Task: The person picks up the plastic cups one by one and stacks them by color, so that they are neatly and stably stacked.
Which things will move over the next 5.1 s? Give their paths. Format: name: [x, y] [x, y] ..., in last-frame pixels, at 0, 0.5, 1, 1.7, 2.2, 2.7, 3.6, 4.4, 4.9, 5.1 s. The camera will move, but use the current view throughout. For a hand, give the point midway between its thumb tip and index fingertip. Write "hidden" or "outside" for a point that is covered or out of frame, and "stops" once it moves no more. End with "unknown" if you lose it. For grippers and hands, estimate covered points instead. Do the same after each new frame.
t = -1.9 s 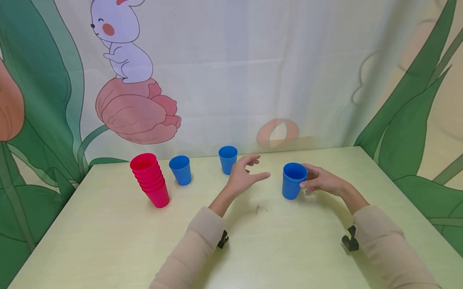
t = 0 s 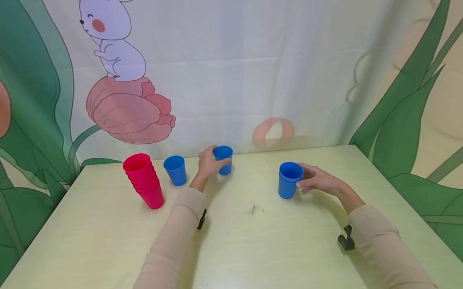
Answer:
blue plastic cup: [224, 160] [227, 160] [232, 160] [239, 160] [249, 158] [262, 155] [285, 152] [289, 163] [290, 167] [291, 168]
left hand: [224, 151] [228, 151] [232, 151] [238, 151] [247, 149] [259, 146] [280, 143] [286, 156] [287, 160] [287, 162]

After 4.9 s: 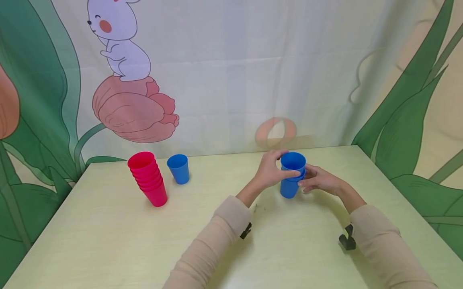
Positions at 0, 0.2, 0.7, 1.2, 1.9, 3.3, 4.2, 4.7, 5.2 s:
blue plastic cup: [179, 169] [179, 169] [179, 169] [179, 169] [179, 169] [179, 169] [179, 169] [187, 168] [193, 166]
left hand: [289, 160] [289, 162] [288, 164] [279, 161] [250, 161] [193, 151] [189, 154] [189, 157] [195, 155]

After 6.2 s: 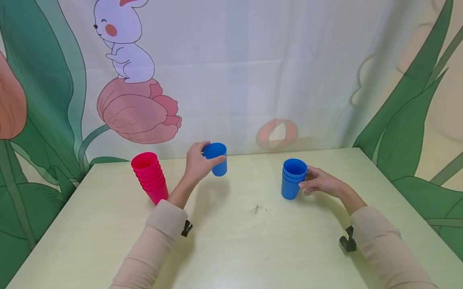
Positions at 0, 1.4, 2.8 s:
blue plastic cup: [216, 159] [260, 153] [292, 150]
left hand: [218, 148] [260, 143] [290, 140]

